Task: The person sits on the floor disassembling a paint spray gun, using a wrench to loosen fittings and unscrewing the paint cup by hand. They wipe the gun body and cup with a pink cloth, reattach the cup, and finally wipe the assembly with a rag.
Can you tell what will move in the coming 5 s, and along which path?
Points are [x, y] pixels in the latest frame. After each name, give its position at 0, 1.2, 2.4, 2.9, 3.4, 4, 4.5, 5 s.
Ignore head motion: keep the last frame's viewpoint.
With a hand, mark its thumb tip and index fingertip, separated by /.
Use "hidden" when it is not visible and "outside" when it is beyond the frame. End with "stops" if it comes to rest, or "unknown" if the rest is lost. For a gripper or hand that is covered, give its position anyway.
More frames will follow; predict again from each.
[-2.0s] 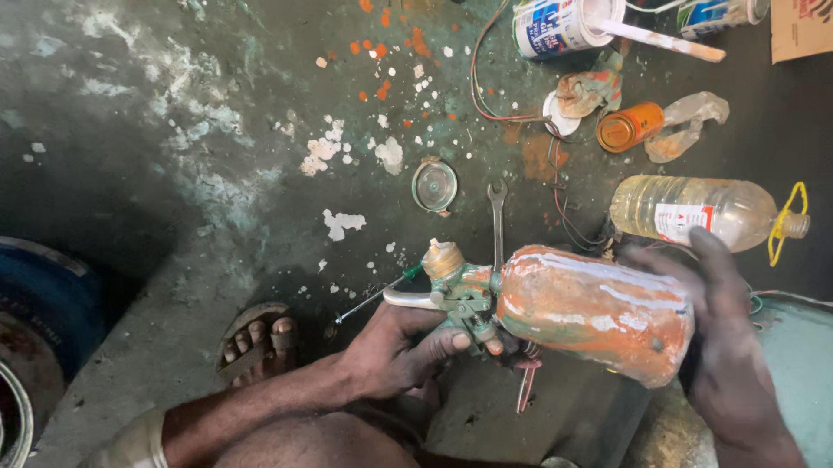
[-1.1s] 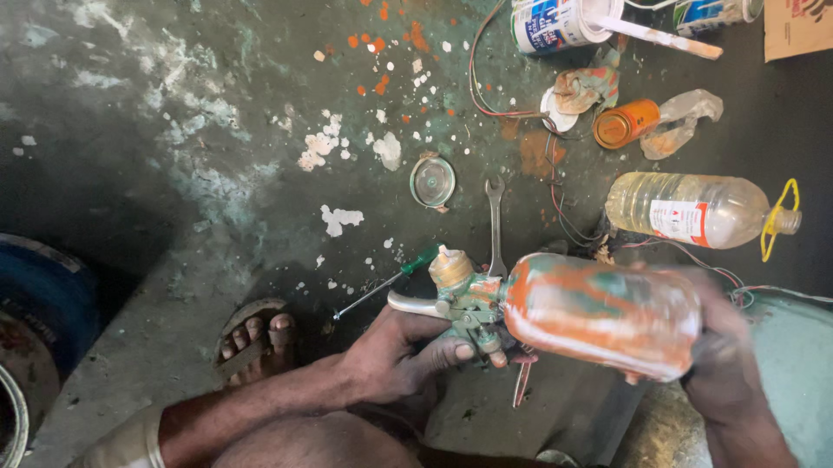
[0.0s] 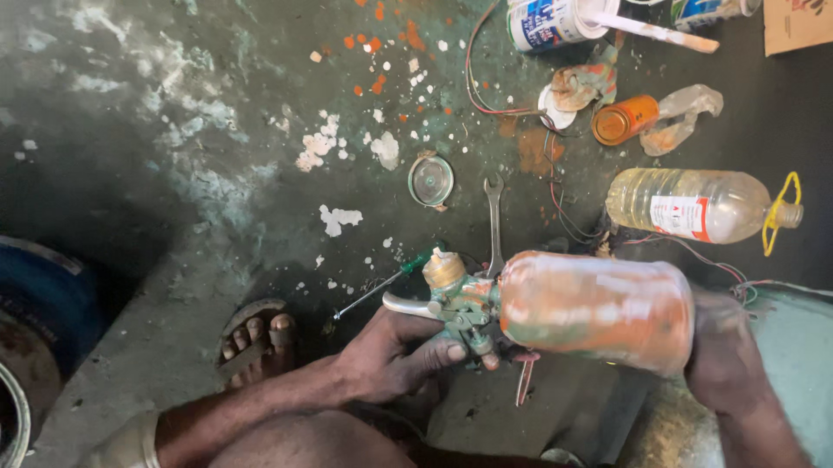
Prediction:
green spray gun body: [461, 303] [455, 303] [452, 302] [452, 303] [463, 323] [454, 300] [470, 318] [458, 308]
orange-stained paint cup: [595, 311] [582, 324] [580, 324] [574, 323] [587, 355] [583, 311] [592, 332] [574, 323]
left hand: [457, 352]/[472, 350] [455, 353]/[475, 353] [453, 350]/[476, 352] [448, 351]/[467, 360] [457, 390]/[477, 374] [456, 363]/[470, 336] [462, 379]/[480, 359] [443, 374]/[456, 349]
right hand: [675, 307]/[652, 257] [647, 320]/[635, 255] [633, 384]/[651, 301] [620, 375]/[622, 268] [632, 376]/[644, 318] [626, 435]/[674, 282] [622, 388]/[657, 281] [598, 374]/[637, 286]

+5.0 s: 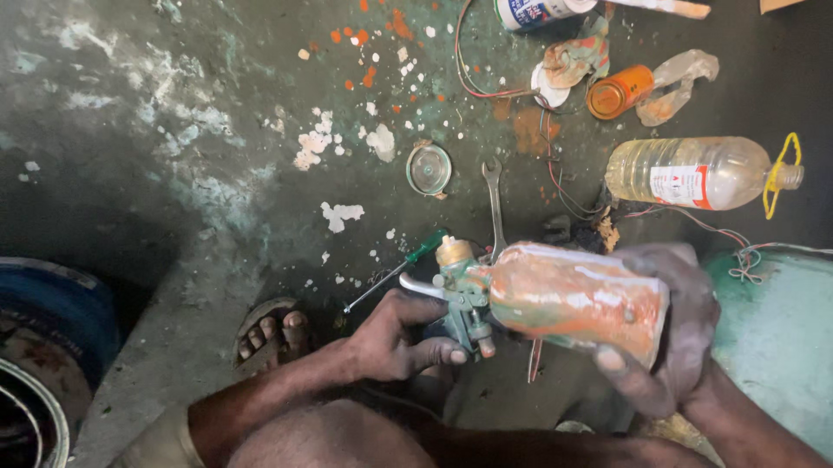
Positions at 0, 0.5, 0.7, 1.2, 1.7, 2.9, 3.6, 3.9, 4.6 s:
green spray gun body: [465, 294] [404, 238] [300, 200] [212, 230] [198, 253] [224, 280] [326, 227] [429, 217] [465, 256]
orange-stained paint cup: [579, 300] [547, 215] [221, 44] [63, 87] [26, 97] [21, 183] [320, 83] [503, 128] [567, 190]
left hand: [455, 358]/[466, 334] [420, 271]/[383, 215] [348, 245]/[341, 222] [245, 264]/[254, 264] [250, 279]/[252, 270] [278, 330]/[278, 306] [337, 288]/[315, 226] [423, 283]/[415, 234] [456, 307]/[448, 282]
right hand: [606, 347]/[640, 260] [509, 285]/[610, 134] [550, 344]/[666, 220] [412, 336]/[416, 309] [370, 361]/[369, 336] [375, 385]/[369, 352] [415, 327]/[411, 290] [463, 211]/[438, 225] [507, 290]/[502, 285]

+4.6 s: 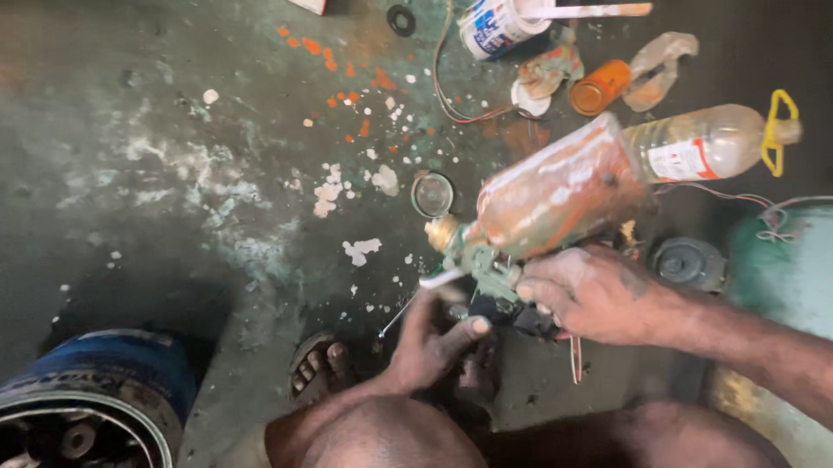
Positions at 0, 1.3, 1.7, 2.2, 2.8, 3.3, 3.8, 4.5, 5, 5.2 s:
green spray gun body: [482, 266] [438, 267] [416, 263] [390, 239] [446, 194] [518, 163] [307, 191] [309, 165] [257, 160] [261, 162]
orange-stained paint cup: [562, 189] [528, 185] [485, 183] [405, 172] [426, 114] [513, 141] [274, 93] [259, 107] [233, 56] [224, 57]
green-handled screwdriver: [397, 316] [397, 316] [397, 316] [397, 316] [397, 316] [397, 316] [392, 299] [622, 324] [453, 296] [467, 252]
pink and black cloth: [553, 325] [553, 325] [553, 325] [553, 325] [553, 325] [553, 325] [553, 325] [566, 327] [597, 335] [597, 335]
left hand: [482, 316]/[472, 294] [456, 310]/[460, 297] [429, 305]/[429, 294] [381, 284]/[374, 284] [409, 252]/[399, 238] [475, 231]/[463, 228] [328, 255]/[314, 230] [316, 231]/[319, 230] [281, 229]/[276, 225] [283, 235]/[284, 224]
right hand: [525, 291]/[521, 287] [499, 290]/[487, 263] [485, 280]/[459, 266] [443, 256]/[424, 249] [479, 218]/[468, 225] [537, 203]/[536, 182] [399, 282]/[394, 258] [590, 328]/[618, 315] [452, 298]/[456, 256] [468, 259]/[492, 229]

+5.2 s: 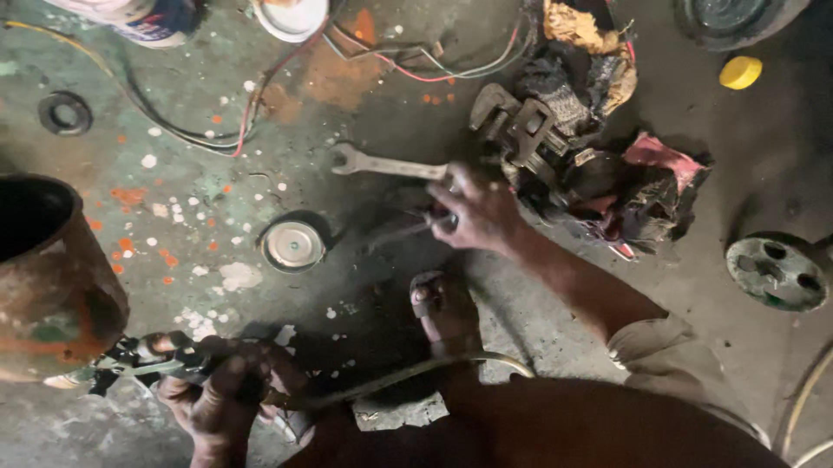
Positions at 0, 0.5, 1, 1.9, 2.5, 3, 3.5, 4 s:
green spray gun body: [143, 364] [149, 330] [70, 314] [279, 319] [191, 312] stops
orange-stained paint cup: [55, 279] outside outside [184, 347] [104, 316] stops
green-handled screwdriver: [406, 230] [457, 189] stops
steel open-ended wrench: [394, 166] [393, 146] stops
paint-stained light rag: outside outside outside outside [383, 53] [188, 216] [213, 202] [136, 168]
left hand: [234, 367]/[229, 355] [228, 324]/[209, 298] [169, 318]/[189, 242] [317, 321]/[311, 312] [280, 317]/[230, 255] [42, 196]/[73, 177] [60, 166]/[3, 142] [80, 182]/[116, 171]
right hand: [422, 222]/[419, 175] [411, 243]/[406, 179] [459, 283]/[439, 265] outside outside [287, 60]/[294, 47] [158, 159]/[137, 139] [155, 21]/outside

